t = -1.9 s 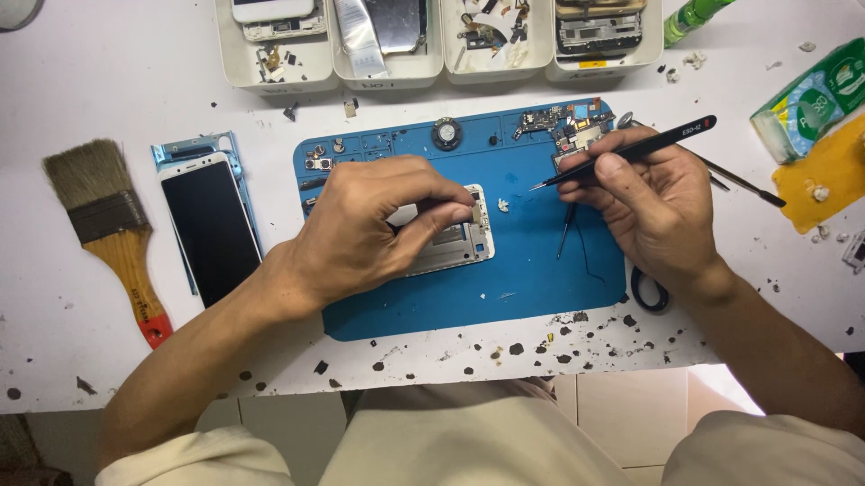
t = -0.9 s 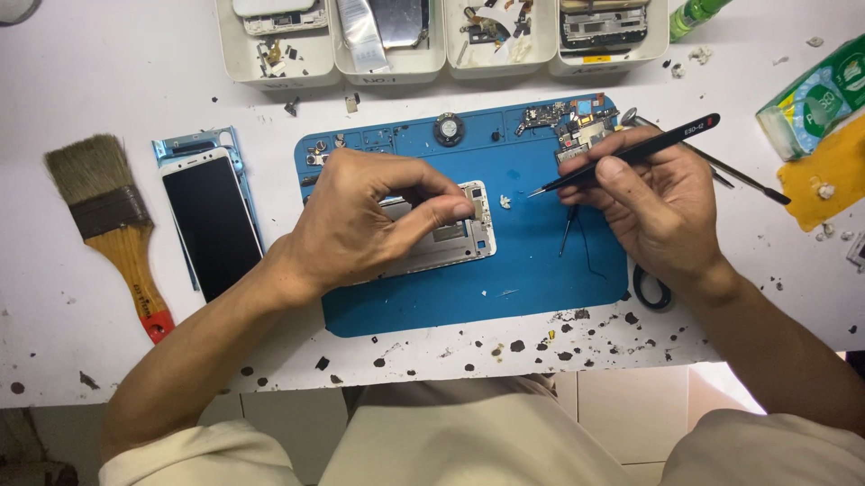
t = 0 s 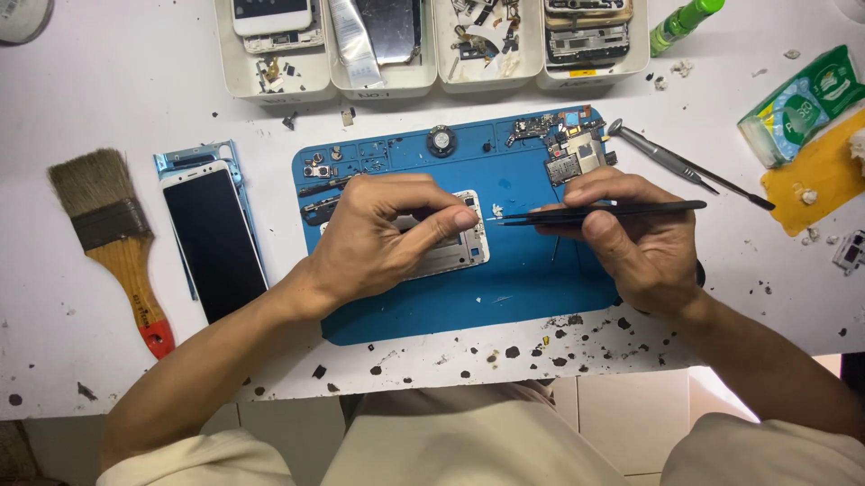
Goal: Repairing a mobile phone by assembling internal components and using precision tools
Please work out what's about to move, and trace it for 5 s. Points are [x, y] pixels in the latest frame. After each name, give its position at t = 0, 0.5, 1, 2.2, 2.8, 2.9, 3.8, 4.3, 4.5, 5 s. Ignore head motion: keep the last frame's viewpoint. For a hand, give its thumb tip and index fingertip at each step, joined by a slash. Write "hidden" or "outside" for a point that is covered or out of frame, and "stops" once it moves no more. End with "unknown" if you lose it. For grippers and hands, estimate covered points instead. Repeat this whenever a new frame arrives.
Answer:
black tweezers: [601, 212] [600, 226] [595, 244] [597, 222] [563, 184] [563, 187] [563, 185] [562, 180] [574, 176] [563, 162]
small white tissue wad: [476, 213] [478, 212] [477, 229] [484, 223] [478, 202] [475, 197] [476, 204] [475, 191] [484, 206] [481, 199]
left hand: [472, 220]/[475, 223] [470, 213]/[479, 203] [479, 242]/[476, 206] [475, 237]/[476, 164] [448, 270]/[440, 202] [447, 272]/[438, 199] [448, 272]/[436, 202] stops
right hand: [593, 222]/[574, 205] [583, 241]/[561, 211] [578, 258]/[564, 229] [563, 230]/[542, 218] [534, 190]/[517, 188] [533, 194]/[515, 185] [533, 188]/[513, 190] [532, 186]/[511, 181] [545, 182]/[525, 188] [527, 168]/[520, 174]

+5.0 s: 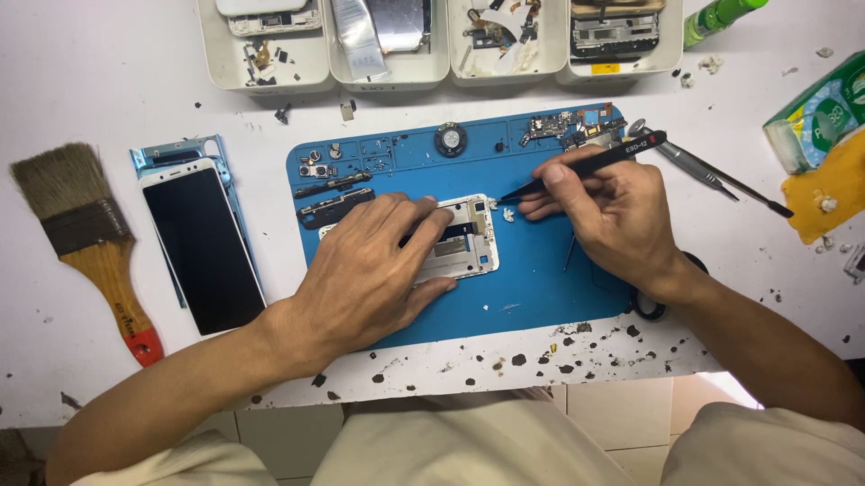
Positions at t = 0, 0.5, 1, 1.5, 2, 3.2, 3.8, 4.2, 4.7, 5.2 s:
black tweezers: [582, 167] [580, 197] [576, 211] [571, 219] [548, 270] [580, 221] [578, 215] [570, 236] [552, 269] [584, 207]
right hand: [544, 173]/[535, 177] [545, 202]/[532, 194] [540, 215]/[525, 202] [537, 221]/[523, 210] [518, 261]/[508, 241] [546, 225]/[532, 213] [546, 221]/[531, 211] [536, 238]/[523, 227] [518, 261]/[508, 244] [551, 211]/[533, 199]

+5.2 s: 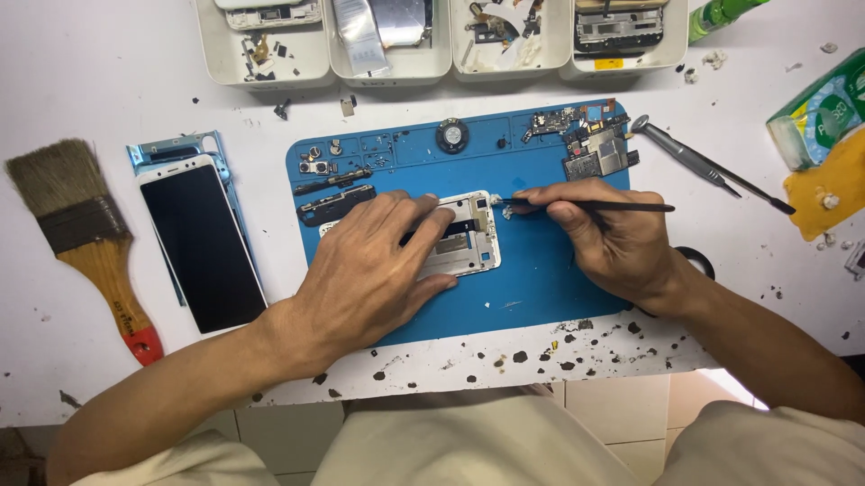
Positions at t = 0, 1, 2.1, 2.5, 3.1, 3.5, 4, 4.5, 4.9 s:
black tweezers: [587, 205] [578, 203] [583, 197] [576, 211] [580, 220] [574, 224] [571, 228] [576, 219] [598, 187]
small white tissue wad: [495, 200] [488, 200] [482, 203] [479, 209] [485, 209] [484, 212] [481, 220] [483, 211] [492, 193]
left hand: [455, 279]/[447, 213] [455, 280]/[447, 212] [454, 282]/[447, 222] [457, 281]/[456, 216] [455, 283]/[474, 210] [453, 283]/[470, 214] [454, 279]/[461, 196] [454, 280]/[460, 209] [452, 279]/[460, 211]
right hand: [554, 209]/[536, 197] [546, 209]/[529, 196] [550, 208]/[541, 195] [539, 221]/[530, 204] [552, 231]/[540, 222] [543, 234]/[530, 227] [542, 239]/[528, 232] [542, 230]/[531, 223] [565, 200]/[558, 182]

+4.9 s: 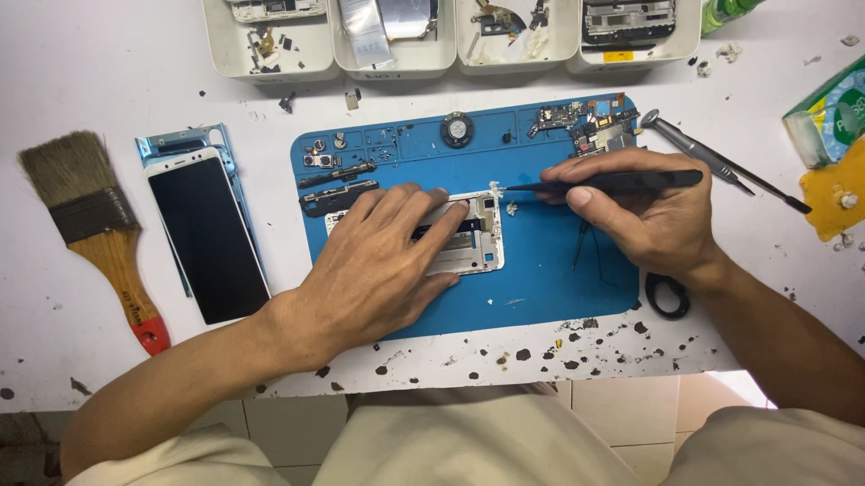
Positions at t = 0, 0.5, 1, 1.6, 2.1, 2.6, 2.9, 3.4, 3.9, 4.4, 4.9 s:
black tweezers: [603, 184] [590, 192] [598, 178] [583, 199] [582, 217] [576, 212] [595, 184] [584, 223] [609, 185] [547, 176] [547, 176]
small white tissue wad: [495, 189] [496, 215] [500, 219] [490, 206] [489, 209] [490, 214] [514, 168] [492, 218] [494, 208] [497, 197] [499, 186]
left hand: [454, 276]/[462, 207] [457, 277]/[474, 218] [454, 280]/[478, 200] [448, 282]/[453, 205] [447, 280]/[454, 202] [448, 281]/[454, 203] [442, 284]/[455, 209] [488, 261]/[481, 205] [456, 234]/[458, 213] [464, 228]/[475, 200] [458, 231]/[453, 178]
right hand: [569, 197]/[562, 178] [555, 206]/[545, 192] [569, 189]/[556, 182] [541, 210]/[539, 189] [561, 233]/[549, 205] [572, 224]/[563, 201] [594, 189]/[588, 167] [579, 230]/[568, 208] [607, 190]/[607, 172] [500, 215]/[471, 211] [504, 187]/[503, 181]

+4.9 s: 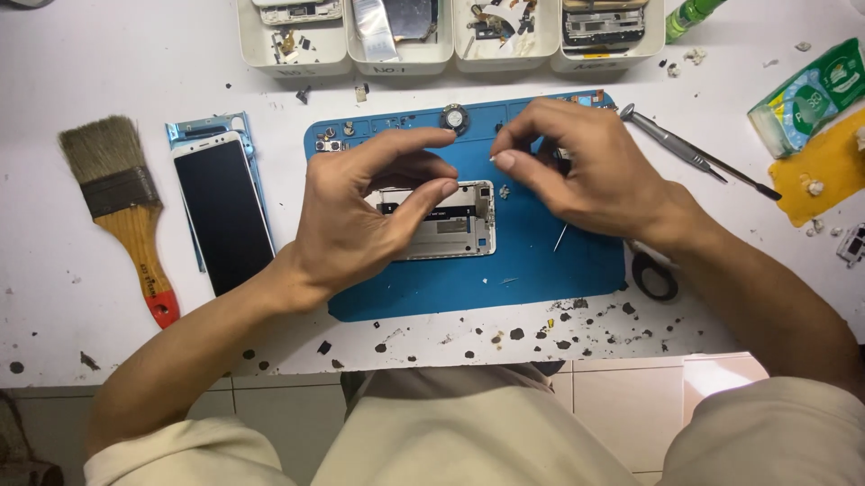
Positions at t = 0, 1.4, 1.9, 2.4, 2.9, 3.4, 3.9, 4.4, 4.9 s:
small white tissue wad: [493, 158] [518, 164] [534, 163] [532, 170] [539, 170] [543, 158] [548, 146] [559, 139] [571, 132]
left hand: [456, 188]/[452, 136] [470, 274]/[489, 211] [467, 257]/[465, 208] stops
right hand: [498, 159]/[496, 154] [523, 177]/[514, 166] [544, 172]/[528, 159] [538, 184]/[527, 170] [547, 177]/[534, 163] [553, 162]/[537, 152] [563, 144]/[539, 142] [559, 158]/[549, 150] [583, 133]/[570, 153]

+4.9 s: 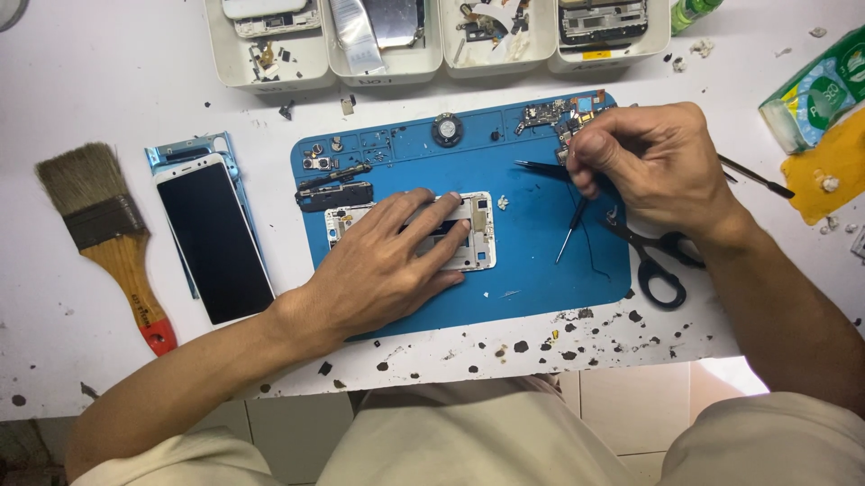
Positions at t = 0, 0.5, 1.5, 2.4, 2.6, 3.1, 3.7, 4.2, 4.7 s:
right hand: [582, 146]/[569, 164] [506, 198]/[489, 181] [474, 203]/[477, 196] [477, 201]/[480, 197] [477, 215]/[478, 207] [486, 219]/[485, 222] [472, 216]/[480, 214] [490, 223]/[493, 210] [505, 216]/[502, 219]

